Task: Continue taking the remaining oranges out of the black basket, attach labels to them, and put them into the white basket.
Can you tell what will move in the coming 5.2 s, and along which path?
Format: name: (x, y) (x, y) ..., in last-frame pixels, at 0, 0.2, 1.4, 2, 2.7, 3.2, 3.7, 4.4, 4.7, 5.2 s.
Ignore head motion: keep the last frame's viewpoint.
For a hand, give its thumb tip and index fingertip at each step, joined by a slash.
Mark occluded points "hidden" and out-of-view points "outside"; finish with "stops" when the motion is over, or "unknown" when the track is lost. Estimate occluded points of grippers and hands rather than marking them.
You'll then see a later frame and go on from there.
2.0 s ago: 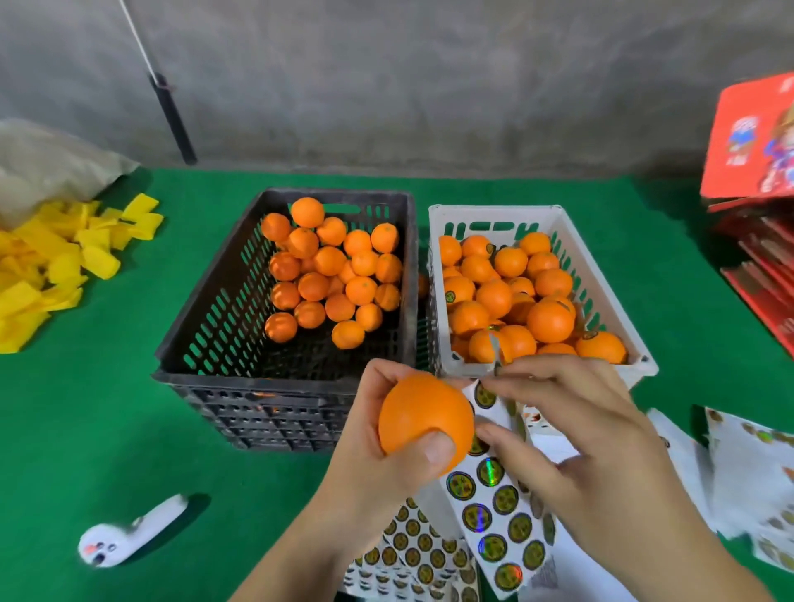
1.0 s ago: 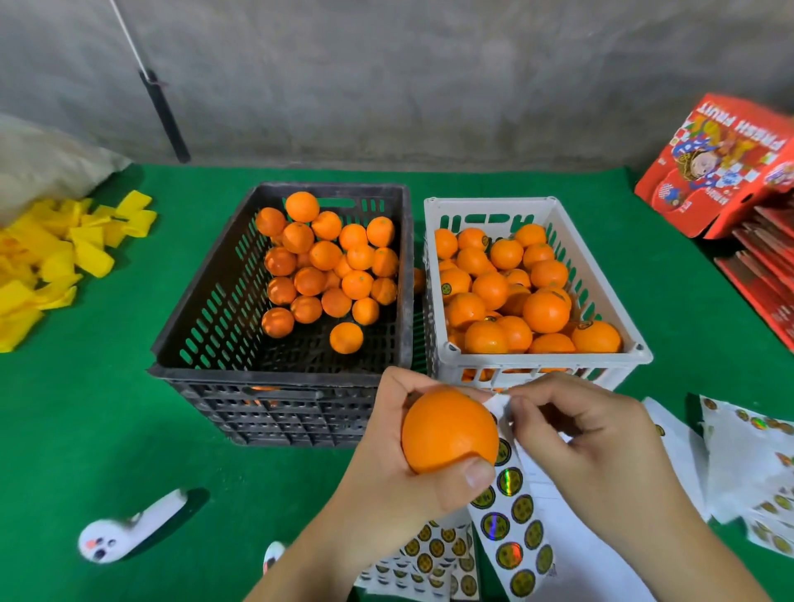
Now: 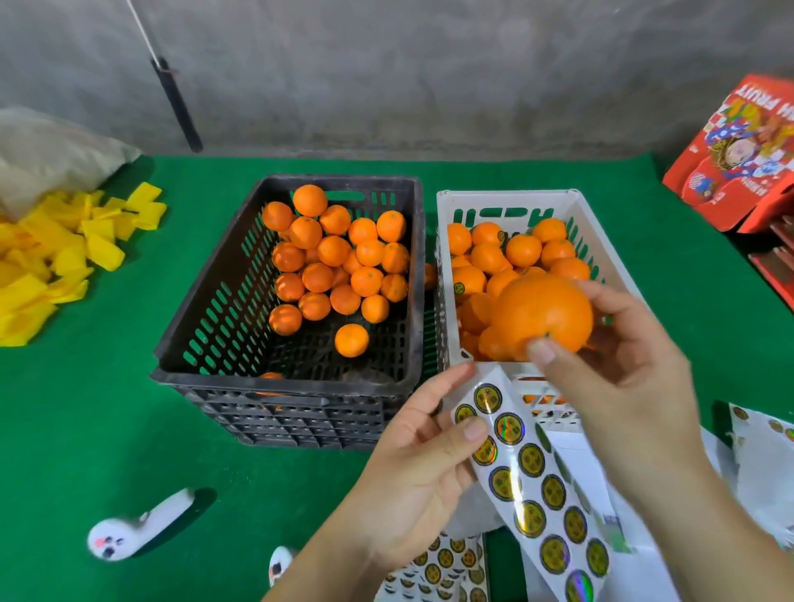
sheet of round stickers: (527, 478) (498, 427) (483, 324) (474, 379) (512, 509) (517, 520) (507, 487) (488, 433) (504, 417) (474, 365)
orange: (542, 317) (551, 294) hidden (472, 271) stops
orange: (351, 340) (351, 340) (368, 344) (404, 380) (451, 461) (461, 470) (462, 459) (501, 385) (551, 265) (518, 294)
left hand: (490, 435)/(484, 378) (468, 407)/(460, 382) (388, 349)/(356, 336) (422, 361)/(446, 359) (460, 470)/(470, 405) (468, 478)/(476, 414) (485, 457)/(482, 419) (481, 405)/(487, 362) (466, 389)/(475, 355) (411, 332)/(421, 317)
right hand: (528, 349)/(564, 280) (549, 293)/(571, 259) (506, 356)/(514, 311) (506, 390)/(553, 334) (486, 426)/(478, 422) (505, 426)/(505, 449) (540, 392)/(530, 385) (499, 432)/(515, 329) (533, 296)/(595, 228) (493, 399)/(489, 358)

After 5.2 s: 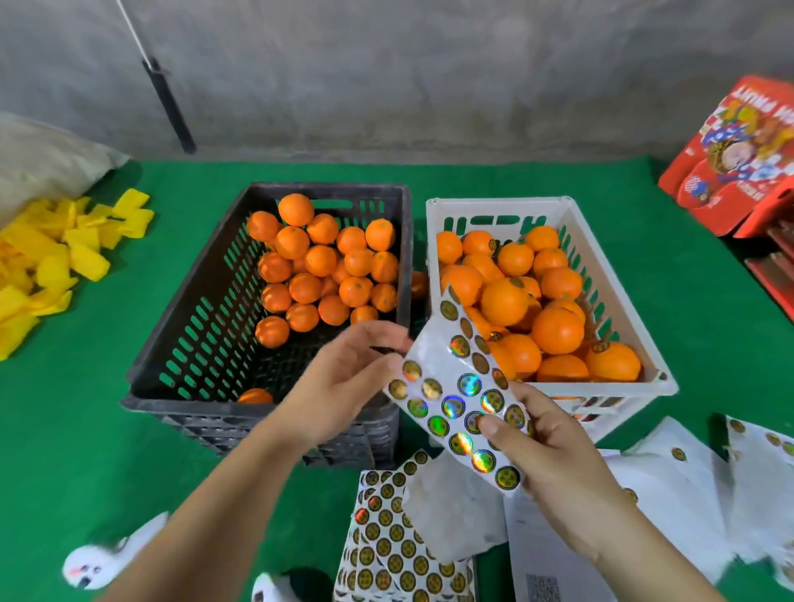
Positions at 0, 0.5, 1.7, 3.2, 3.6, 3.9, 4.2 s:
sheet of round stickers: (459, 391) (454, 386) (480, 391) (487, 559) (441, 574) (446, 556) (449, 554)
orange: (363, 317) (363, 317) (359, 317) (431, 478) (430, 462) (465, 436) (478, 441)
right hand: (478, 429)/(474, 383) (468, 433)/(482, 365) (490, 438)/(506, 375) (497, 426)/(493, 437) (464, 479)/(447, 438) (464, 504)/(461, 397) (476, 484)/(481, 382)

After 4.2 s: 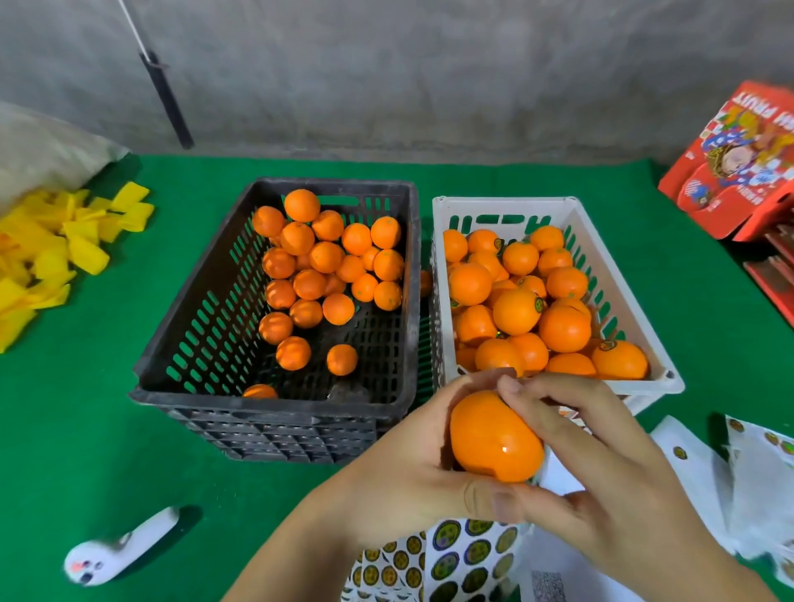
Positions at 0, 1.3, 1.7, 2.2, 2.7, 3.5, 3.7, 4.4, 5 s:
sheet of round stickers: (471, 546) (445, 366) (443, 342) (460, 331) (536, 259) hidden hidden (567, 281) (520, 298)
orange: (496, 436) (501, 239) stops
orange: (325, 257) (325, 257) (320, 246) (347, 250) (439, 248) hidden hidden outside hidden
left hand: (523, 491)/(510, 372) (372, 287)/(369, 267) (324, 268)/(335, 238) (350, 249)/(353, 261) (445, 222)/(412, 274) unknown
right hand: (498, 477)/(502, 376) (495, 347)/(483, 333) (493, 327)/(483, 311) (509, 326)/(497, 311) (628, 276)/(664, 226) unknown

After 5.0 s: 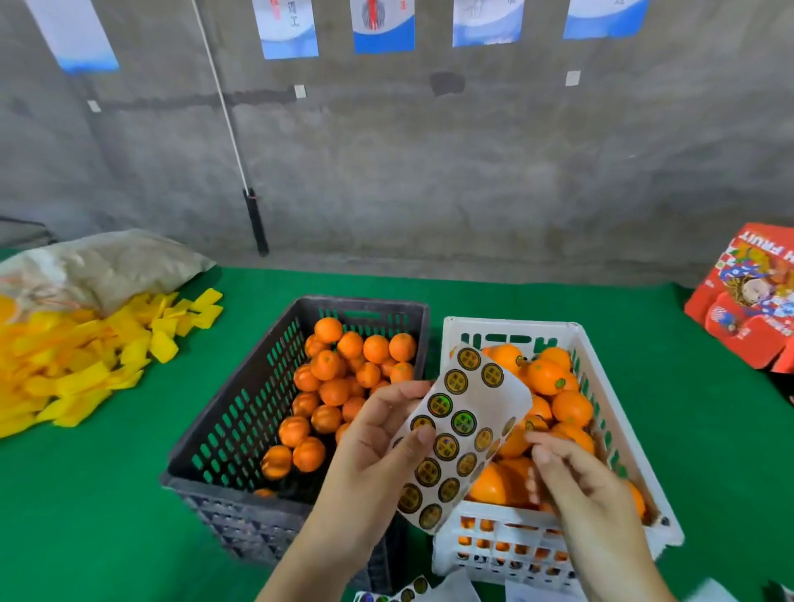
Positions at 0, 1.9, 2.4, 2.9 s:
sheet of round stickers: (462, 428) (526, 453) (576, 588) (556, 492)
right hand: (531, 455)/(522, 443) (577, 465)/(545, 437) (534, 483)/(526, 442) (607, 450)/(599, 462)

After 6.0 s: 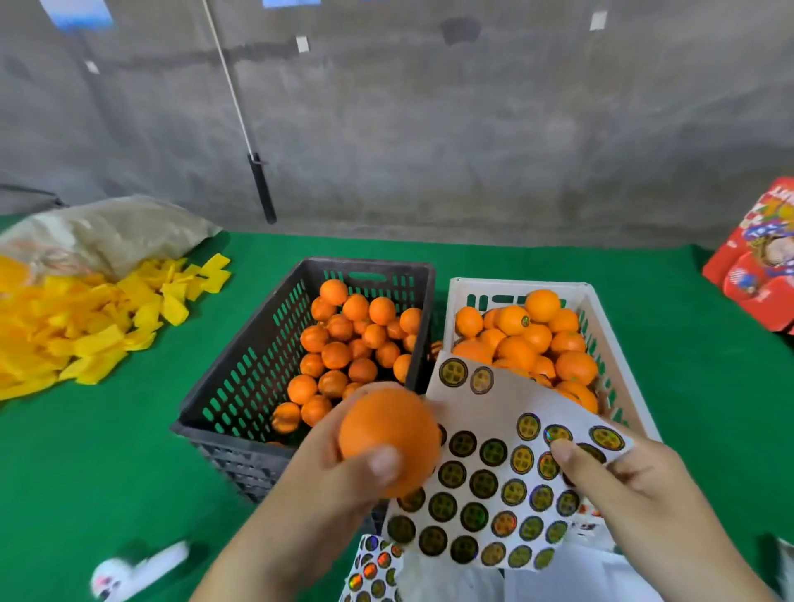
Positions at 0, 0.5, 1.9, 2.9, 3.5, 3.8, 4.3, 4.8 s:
sheet of round stickers: (499, 462) (526, 559) (447, 434) (468, 377) (478, 488) (487, 554) (501, 573) (507, 566)
orange: (388, 441) (439, 507) (560, 365) hidden (511, 390) stops
orange: (356, 399) (356, 399) (356, 399) (370, 382) (425, 458) (430, 515) (436, 548) (435, 553)
left hand: (420, 465)/(433, 402) (483, 574)/(446, 420) (425, 432)/(428, 395) (379, 389)/(369, 376) (467, 470)/(446, 436) (481, 560)/(451, 467) outside/(466, 496) outside/(462, 497)
right hand: (542, 431)/(538, 427) (493, 462)/(491, 428) (520, 362)/(559, 292) (505, 364)/(503, 351) (519, 438)/(527, 382) (518, 491)/(497, 439) (508, 507)/(532, 535) (527, 485)/(558, 541)

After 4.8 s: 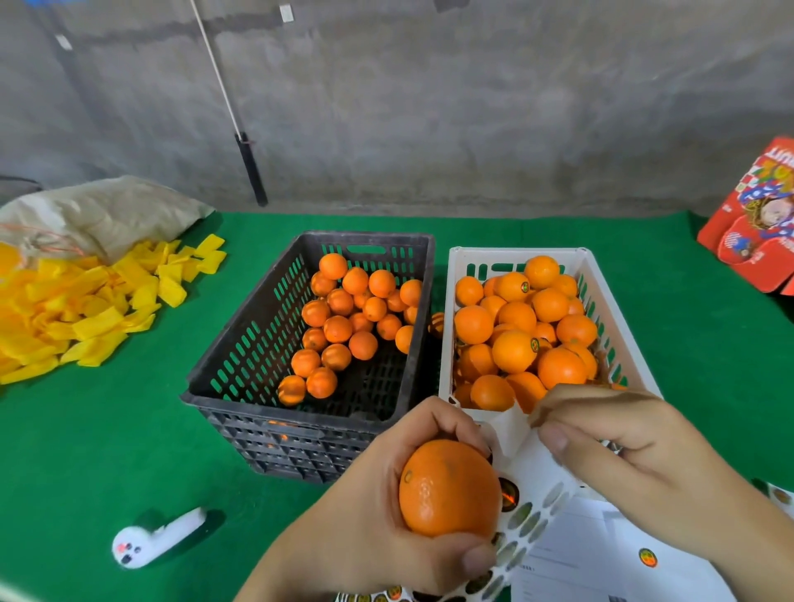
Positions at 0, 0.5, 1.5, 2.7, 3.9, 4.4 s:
sheet of round stickers: (521, 490) (475, 513) (460, 423) (504, 365) hidden (526, 507)
orange: (449, 492) (451, 448) (552, 325) stops
orange: (362, 345) (362, 345) (362, 345) (394, 311) hidden (474, 463)
left hand: (488, 529)/(476, 433) (503, 467)/(483, 416) (438, 374)/(442, 353) (389, 302)/(393, 306) unknown
right hand: (537, 419)/(569, 467) (490, 439)/(469, 406) (504, 391)/(491, 375) (547, 361)/(538, 345) (557, 395)/(531, 401) (505, 504)/(463, 421)

